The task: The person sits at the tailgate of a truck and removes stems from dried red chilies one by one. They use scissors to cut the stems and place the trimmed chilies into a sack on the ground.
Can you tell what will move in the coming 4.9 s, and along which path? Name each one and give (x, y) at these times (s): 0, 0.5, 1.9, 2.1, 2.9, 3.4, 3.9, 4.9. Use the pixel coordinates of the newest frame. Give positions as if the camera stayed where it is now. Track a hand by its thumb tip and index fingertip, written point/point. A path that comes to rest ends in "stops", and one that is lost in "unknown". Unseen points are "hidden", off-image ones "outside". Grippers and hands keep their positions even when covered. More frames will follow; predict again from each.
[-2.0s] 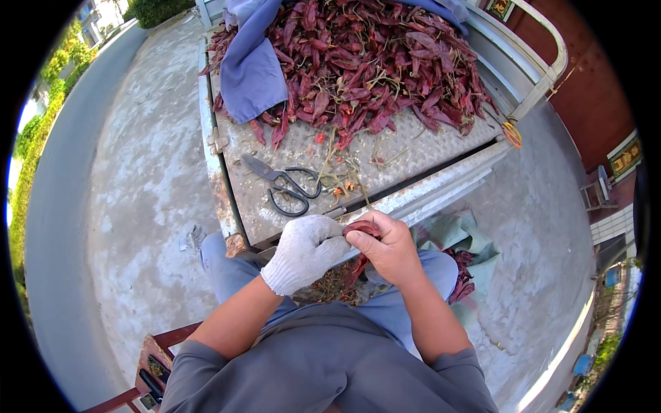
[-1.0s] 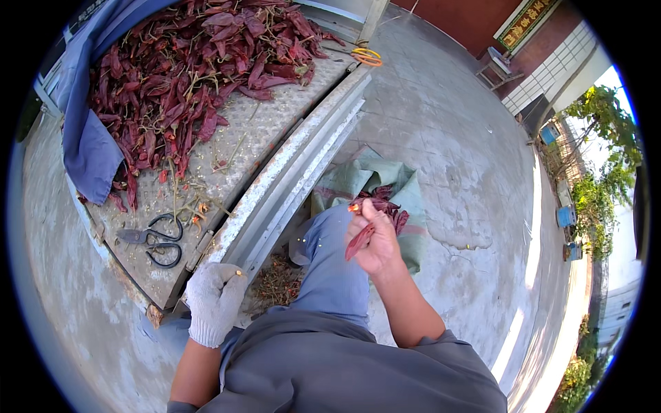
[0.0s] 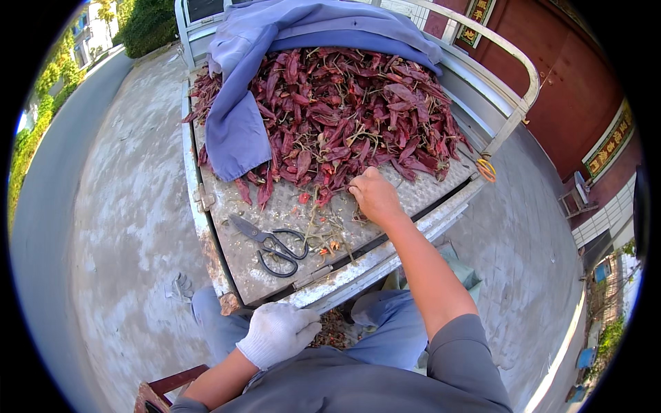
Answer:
dark red dried chili: (356, 183) (340, 241) (336, 297) (336, 300) hidden hidden hidden hidden
bright red dried chili: hidden (332, 206) (332, 206) (332, 206) (328, 219) (330, 252) (333, 298) (419, 273)
left hand: (315, 328)/(310, 324) (328, 258)/(322, 240) (327, 308)/(321, 294) (321, 302)/(321, 297) (323, 306)/(325, 292) (312, 274)/(306, 254) (328, 293)/(320, 288) (324, 316)/(330, 300)
right hand: (354, 191)/(354, 186) (348, 241)/(349, 234) (338, 307)/(333, 295) (335, 307)/(331, 297) (341, 219)/(334, 209) (351, 249)/(345, 244) (380, 335)/(368, 331) (409, 269)/(405, 273)

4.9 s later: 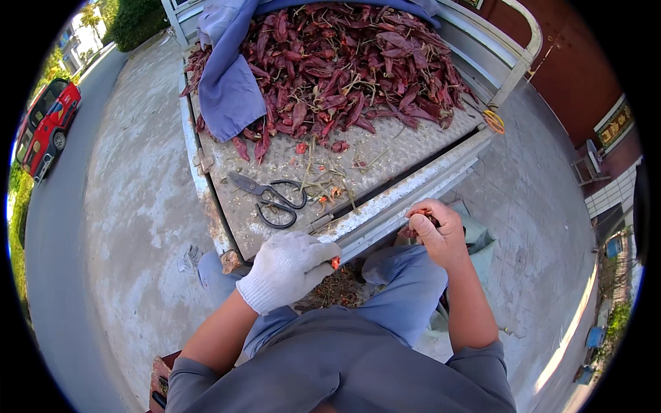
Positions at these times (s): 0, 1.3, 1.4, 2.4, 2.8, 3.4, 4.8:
handful of dried red chilies: hidden hidden hidden (322, 138) (335, 159) (316, 241) (340, 139)
left hand: (325, 268)/(332, 251) (328, 141)/(314, 132) (325, 139)/(312, 128) (283, 179)/(279, 161) (285, 183)/(281, 143) (299, 252)/(288, 244) (300, 177)/(288, 165)
right hand: (414, 216)/(411, 221) (387, 217)/(386, 209) (382, 213)/(381, 203) (320, 143)/(322, 136) (333, 162)/(337, 156) (318, 251)/(330, 243) (331, 144)/(332, 134)

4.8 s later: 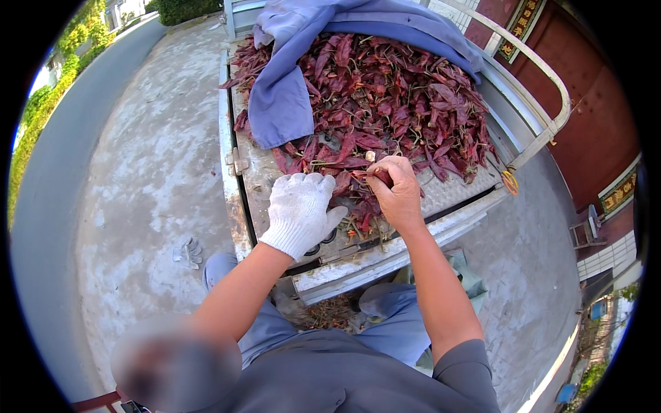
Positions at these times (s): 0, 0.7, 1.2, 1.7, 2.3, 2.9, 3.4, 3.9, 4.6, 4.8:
green woven sack: (465, 281) (465, 281) (465, 281) (465, 281) (465, 281) (458, 305) (473, 310) (471, 300) (464, 294) (482, 293)
handful of dried red chilies: (378, 177) (357, 238) (357, 275) (393, 290) hidden hidden hidden hidden hidden hidden
left hand: (335, 204)/(326, 189) (341, 261)/(334, 241) (336, 282)/(326, 276) (346, 295)/(334, 296) (342, 300)/(343, 295) (349, 294)/(358, 284) (356, 292)/(359, 287) (351, 291)/(361, 288) (343, 271)/(349, 268) (342, 271)/(350, 266)
right hand: (369, 179)/(372, 170) (343, 234)/(344, 233) (348, 286)/(355, 278) (394, 279)/(385, 284) (464, 324)/(472, 326) (441, 359)/(438, 363) (458, 384)/(458, 381) (422, 337)/(432, 332) (418, 298)/(415, 291) (435, 308)/(434, 299)

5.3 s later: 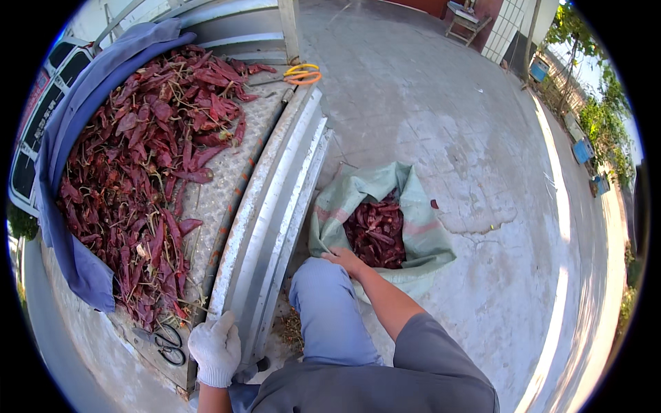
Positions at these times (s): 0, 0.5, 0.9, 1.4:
green woven sack: (380, 225) (383, 232) (389, 235) (395, 246)
right hand: (325, 256)/(325, 252) (435, 259)/(448, 252) (458, 245)/(454, 238) (453, 259)/(460, 254)

